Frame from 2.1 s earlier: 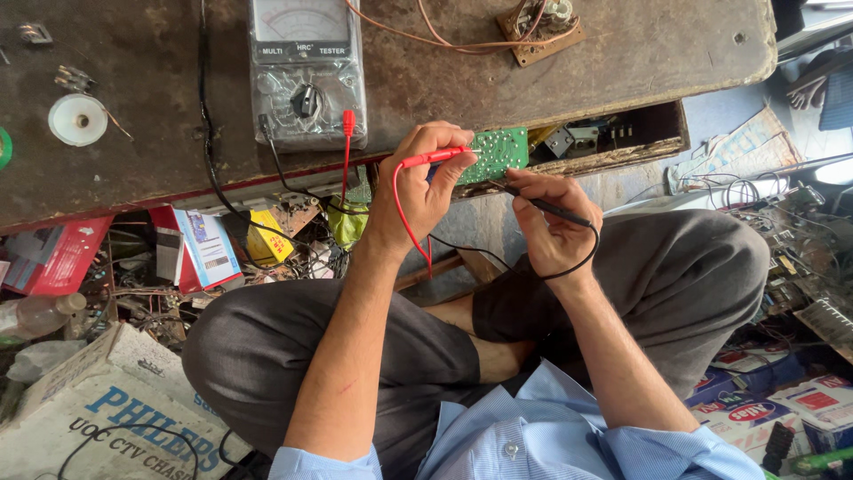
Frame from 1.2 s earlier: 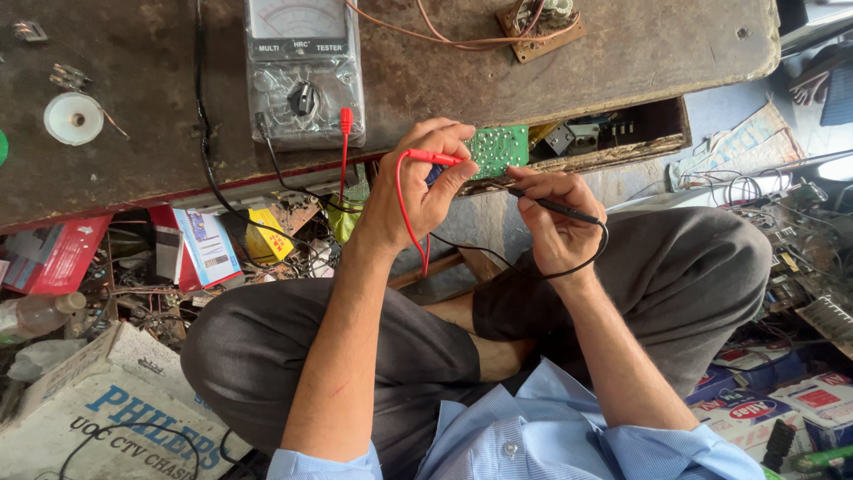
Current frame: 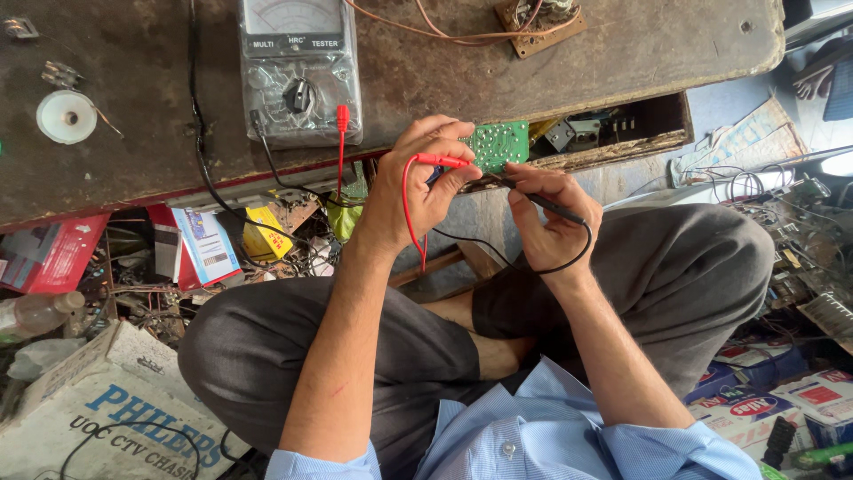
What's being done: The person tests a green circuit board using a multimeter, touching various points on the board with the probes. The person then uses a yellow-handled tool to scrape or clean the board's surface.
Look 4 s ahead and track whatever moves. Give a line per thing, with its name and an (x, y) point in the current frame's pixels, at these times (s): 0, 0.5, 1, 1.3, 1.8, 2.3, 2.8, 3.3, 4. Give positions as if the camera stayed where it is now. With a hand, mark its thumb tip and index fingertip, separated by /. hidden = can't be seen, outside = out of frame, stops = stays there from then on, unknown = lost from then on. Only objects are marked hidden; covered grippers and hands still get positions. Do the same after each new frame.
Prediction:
red multimeter probe: (444, 161) (447, 159) (448, 159) (448, 159) (449, 162) (452, 161) (452, 160) (452, 158) (426, 147)
black multimeter probe: (541, 200) (541, 200) (539, 204) (540, 202) (543, 206) (546, 205) (550, 206) (550, 204) (561, 198)
right hand: (515, 192)/(522, 188) (515, 192)/(521, 188) (516, 196)/(522, 190) (516, 194)/(524, 190) (517, 197)/(525, 193) (519, 196)/(525, 192) (523, 195)/(533, 195) (520, 194)/(529, 191) (533, 188)/(541, 182)

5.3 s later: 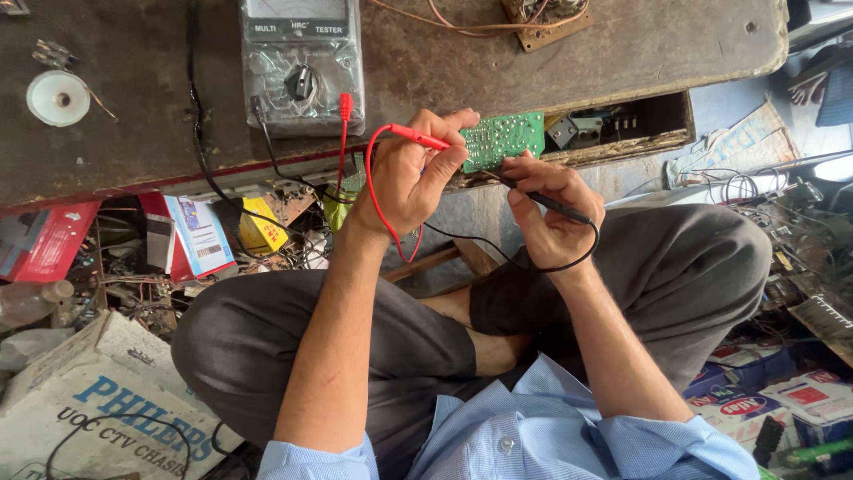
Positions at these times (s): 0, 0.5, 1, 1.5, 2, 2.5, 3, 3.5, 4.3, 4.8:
red multimeter probe: (421, 137) (429, 140) (429, 140) (431, 139) (432, 139) (432, 139) (433, 139) (433, 138) (431, 133) (438, 136)
left hand: (464, 149)/(458, 145) (469, 154)/(460, 148) (469, 155)/(462, 148) (470, 154)/(460, 147) (471, 154)/(462, 147) (471, 153)/(461, 147) (471, 154)/(462, 145) (472, 155)/(464, 145) (470, 139)/(465, 131) (476, 145)/(470, 133)

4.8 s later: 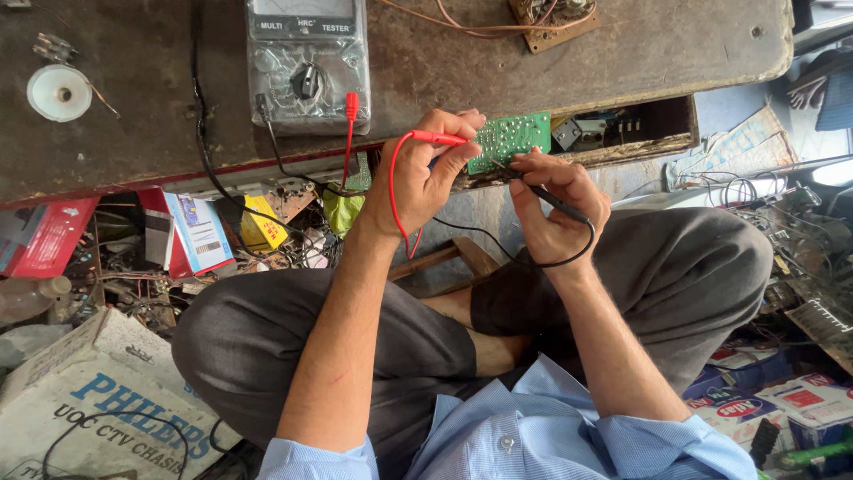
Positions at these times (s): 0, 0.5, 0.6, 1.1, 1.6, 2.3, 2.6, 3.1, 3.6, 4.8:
red multimeter probe: (440, 137) (438, 140) (438, 140) (442, 141) (442, 142) (426, 137) (424, 133) (421, 128) stops
left hand: (477, 147)/(471, 135) (479, 149)/(470, 132) (478, 150)/(471, 133) (478, 151)/(472, 135) (478, 151)/(471, 135) (466, 139)/(464, 126) (467, 137)/(465, 130) (467, 130)/(465, 128) stops
right hand: (516, 182)/(533, 182) (511, 177)/(525, 177) (510, 177)/(523, 175) (508, 179)/(520, 176) (506, 180)/(519, 178) (517, 185)/(527, 180) (516, 185)/(526, 182) (513, 182)/(521, 180) (514, 180)/(524, 179) (502, 182)/(509, 179)

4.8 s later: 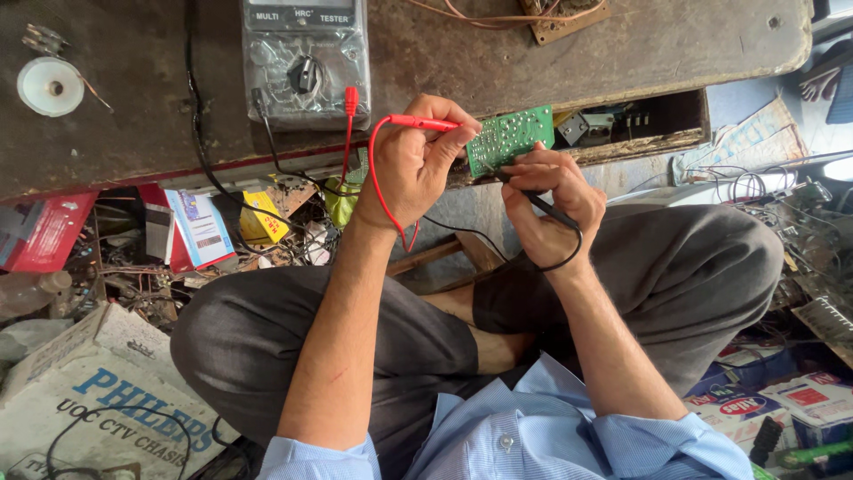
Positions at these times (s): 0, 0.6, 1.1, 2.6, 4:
green circuit board: (510, 140) (508, 141) (506, 140) (506, 138) (541, 150)
red multimeter probe: (425, 123) (426, 121) (430, 123) (432, 124) (465, 136)
black multimeter probe: (537, 200) (538, 199) (557, 176) (553, 180) (607, 144)
left hand: (472, 127)/(466, 125) (471, 127)/(465, 125) (473, 130)/(467, 123) (476, 130)/(467, 124) (508, 141)/(501, 130)
right hand: (507, 182)/(515, 180) (508, 180)/(518, 179) (528, 164)/(538, 156) (521, 164)/(531, 163) (545, 181)/(577, 153)

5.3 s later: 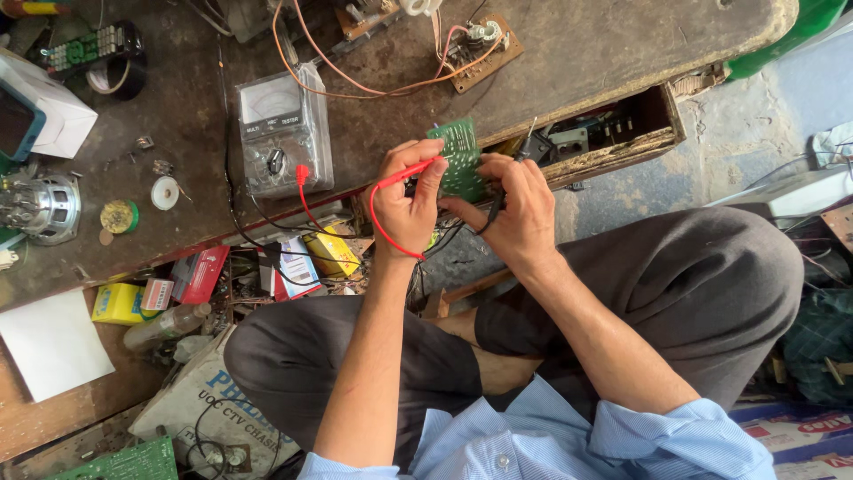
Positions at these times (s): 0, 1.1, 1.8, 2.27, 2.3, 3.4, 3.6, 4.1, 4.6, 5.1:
red multimeter probe: (414, 168) (421, 99) (410, 97) (404, 97) (405, 96) (399, 103) stops
black multimeter probe: (512, 176) (533, 188) (510, 199) (513, 193) (511, 191) stops
left hand: (441, 160)/(435, 151) (444, 82)/(436, 84) (436, 76)/(431, 87) (432, 74)/(426, 90) (432, 74)/(426, 89) (423, 78)/(419, 91) stops
right hand: (445, 207)/(483, 172) (521, 169)/(509, 150) (491, 181)/(500, 177) (491, 174)/(494, 170) stops

